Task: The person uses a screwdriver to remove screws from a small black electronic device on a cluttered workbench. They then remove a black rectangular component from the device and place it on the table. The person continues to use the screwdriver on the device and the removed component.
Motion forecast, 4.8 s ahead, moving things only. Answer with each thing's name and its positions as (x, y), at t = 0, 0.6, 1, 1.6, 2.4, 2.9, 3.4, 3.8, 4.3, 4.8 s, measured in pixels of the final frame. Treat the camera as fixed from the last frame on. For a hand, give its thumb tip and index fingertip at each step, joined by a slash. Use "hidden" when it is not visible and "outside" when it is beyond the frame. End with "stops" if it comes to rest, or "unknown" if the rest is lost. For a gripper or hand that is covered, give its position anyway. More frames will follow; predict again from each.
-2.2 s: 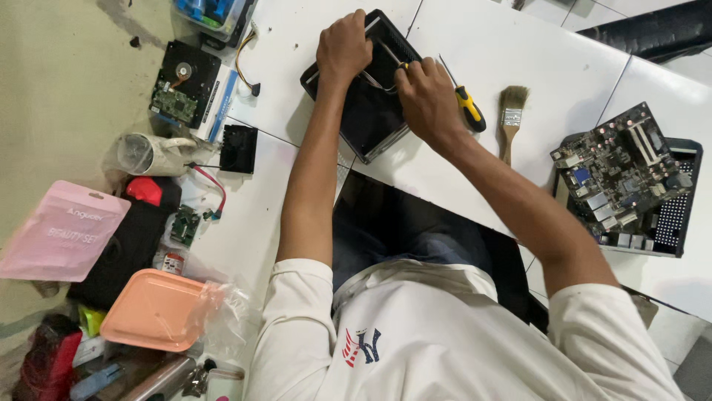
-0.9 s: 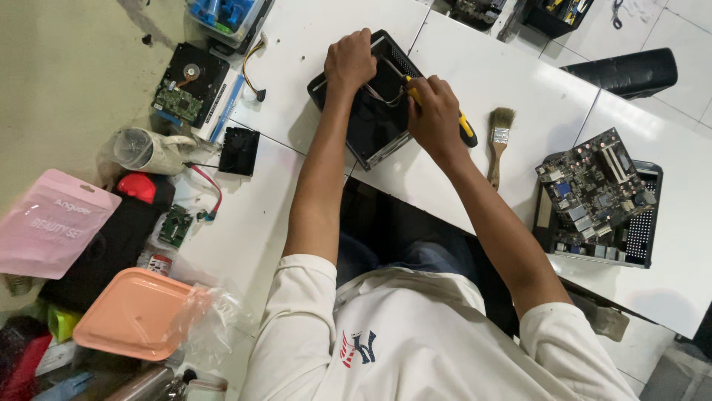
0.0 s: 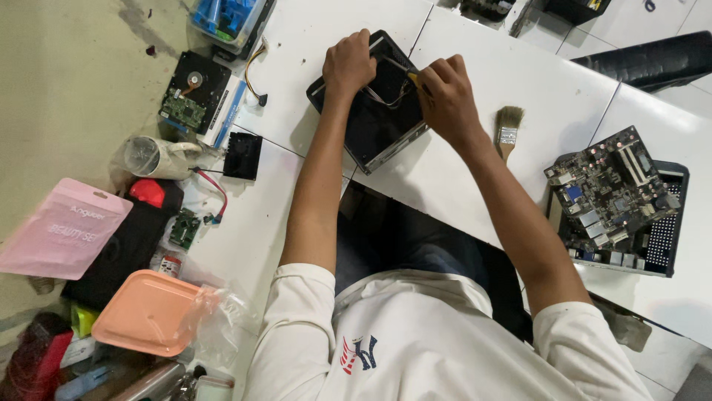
black mini PC case: (376, 109) (359, 96) (359, 96) (383, 105) (389, 103) (382, 108) (384, 107) (384, 107) (385, 113) (386, 112)
black front panel with small circuit board: (315, 90) (342, 61) (342, 61) (339, 68) (335, 69) (335, 72) (336, 77) (335, 79) (335, 87) (336, 90)
large yellow-black screwdriver: (415, 78) (421, 90) (417, 90) (465, 163) (481, 172) stops
small yellow-black screwdriver: (468, 126) (468, 126) (468, 126) (468, 126) (483, 89) (394, 76) (396, 75) (391, 78) (393, 92) (398, 83)
left hand: (373, 57)/(365, 49) (413, 74)/(404, 71) (408, 70)/(398, 76) (358, 59)/(360, 40) (361, 58)/(356, 49) (360, 57)/(354, 49) (352, 65)/(348, 55) (352, 68)/(347, 58) (346, 78)/(343, 68) (344, 78)/(342, 68)
right hand: (417, 77)/(419, 84) (423, 99)/(432, 90) (424, 102)/(430, 96) (462, 169)/(473, 160) (476, 95)/(489, 89) (395, 79)/(404, 81) (405, 84)/(402, 78) (400, 82)/(395, 74) (393, 93)/(393, 84) (398, 86)/(408, 90)

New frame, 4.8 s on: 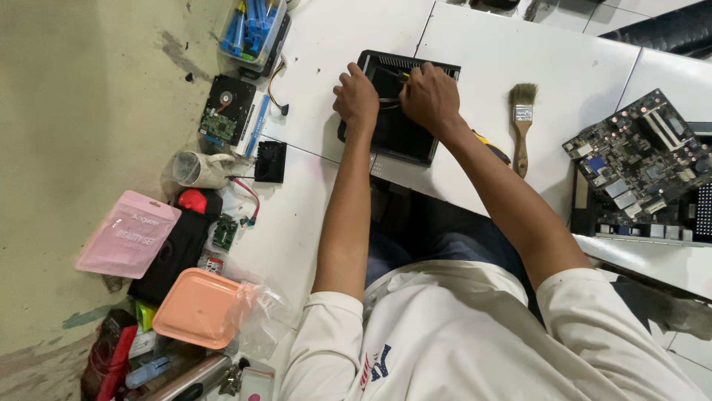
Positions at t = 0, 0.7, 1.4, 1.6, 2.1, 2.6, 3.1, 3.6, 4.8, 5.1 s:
right hand: (407, 83)/(418, 85) (408, 91)/(415, 83) (407, 91)/(412, 80) (406, 91)/(412, 79) (419, 83)/(417, 81) (418, 80)/(416, 83) (414, 75)/(413, 83) (408, 86)/(413, 87) (419, 89)/(406, 71) (411, 83)/(422, 84)

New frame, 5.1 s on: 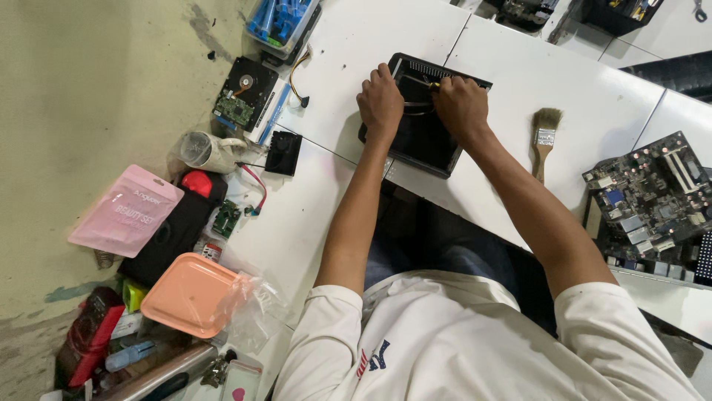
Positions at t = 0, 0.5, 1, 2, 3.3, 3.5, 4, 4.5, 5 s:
small yellow-black screwdriver: (436, 86) (437, 86) (434, 90) (435, 88) (434, 91) (430, 91) (426, 93) (494, 107) (479, 125)
right hand: (438, 90)/(448, 93) (433, 89)/(444, 77) (427, 92)/(446, 76) (434, 92)/(438, 84) (426, 93)/(437, 75) (429, 94)/(432, 87) (432, 91)/(426, 87) (488, 108)/(504, 91) (404, 72)/(398, 81)

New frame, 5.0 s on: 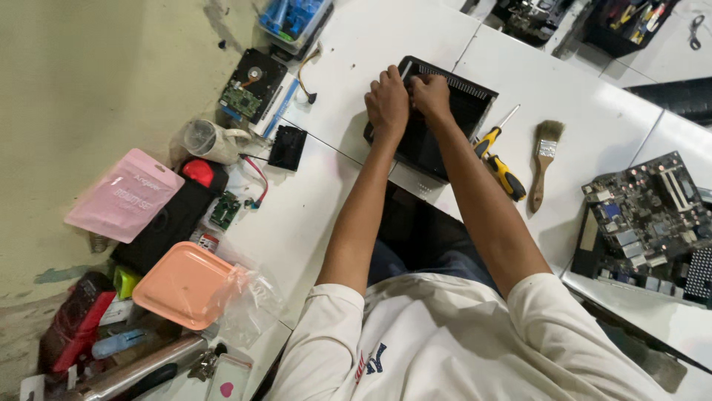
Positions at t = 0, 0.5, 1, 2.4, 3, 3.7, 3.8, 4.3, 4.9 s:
black front panel with small circuit board: (385, 98) (381, 96) (380, 95) (370, 101) (370, 101) (356, 123) (354, 119) (358, 115) (370, 107)
left hand: (396, 80)/(393, 76) (396, 77)/(394, 76) (395, 73)/(391, 73) (361, 95)/(354, 80) (303, 160)/(285, 138) (358, 152)/(352, 138) stops
right hand: (413, 77)/(407, 85) (414, 76)/(415, 88) (410, 74)/(402, 77) (409, 85)/(410, 93) (334, 130)/(337, 129) (362, 69)/(364, 70) (363, 67)/(366, 66) (370, 52)/(367, 56) (479, 102)/(487, 89)

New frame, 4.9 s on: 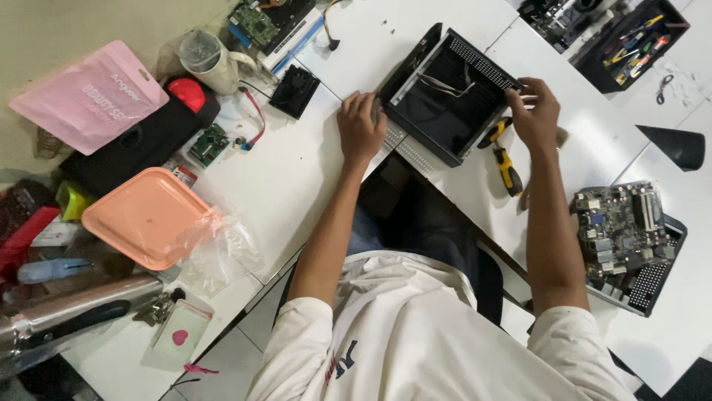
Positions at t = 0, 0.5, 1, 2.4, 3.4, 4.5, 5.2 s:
black mini PC case: (453, 98) (454, 101) (458, 102) (488, 96) (512, 105) (529, 105) (529, 105)
black front panel with small circuit board: (409, 63) (401, 68) (393, 67) (399, 98) (412, 112) (443, 128) (445, 133)
large yellow-black screwdriver: (506, 169) (506, 169) (506, 169) (506, 169) hidden (536, 178) (543, 192)
left hand: (381, 110)/(378, 97) (375, 96)/(369, 88) (358, 84)/(354, 81) (350, 106)/(344, 91) (390, 136)/(382, 107) (427, 135)/(427, 121) (430, 137)/(438, 129)
right hand: (509, 90)/(520, 78) (504, 97)/(510, 91) (510, 104)/(518, 96) (536, 113)/(544, 108) (496, 138)/(500, 154) (530, 181)/(541, 176) (532, 202)/(535, 183)

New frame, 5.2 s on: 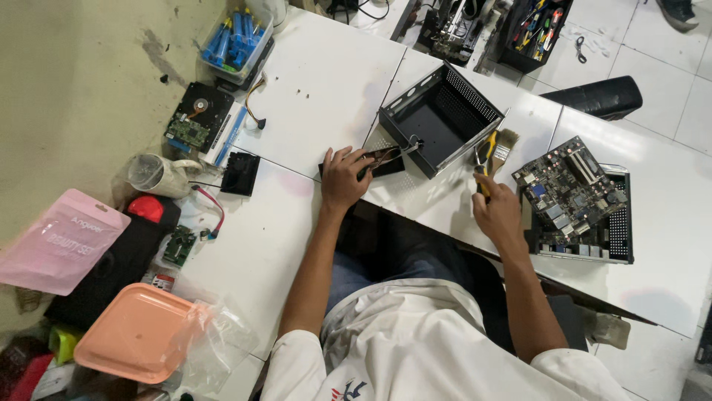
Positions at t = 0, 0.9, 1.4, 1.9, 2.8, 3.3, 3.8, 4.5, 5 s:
large yellow-black screwdriver: (483, 184) (417, 141) (421, 140) (419, 140) (414, 140) (416, 138) (415, 139) (414, 127) (409, 128)
left hand: (369, 171)/(374, 161) (372, 173)/(379, 168) (384, 169)/(376, 168) (382, 164)/(374, 158) (378, 163)/(374, 154) (377, 163)/(380, 154) (376, 166)/(379, 156) (376, 160)/(381, 151) (378, 160)/(382, 151)
right hand: (478, 196)/(474, 178) (398, 139)/(411, 140) (404, 138)/(414, 139) (405, 138)/(412, 140) (398, 138)/(407, 139) (399, 137)/(407, 137) (398, 138)/(413, 133) (397, 127)/(416, 124) (397, 127)/(415, 121)

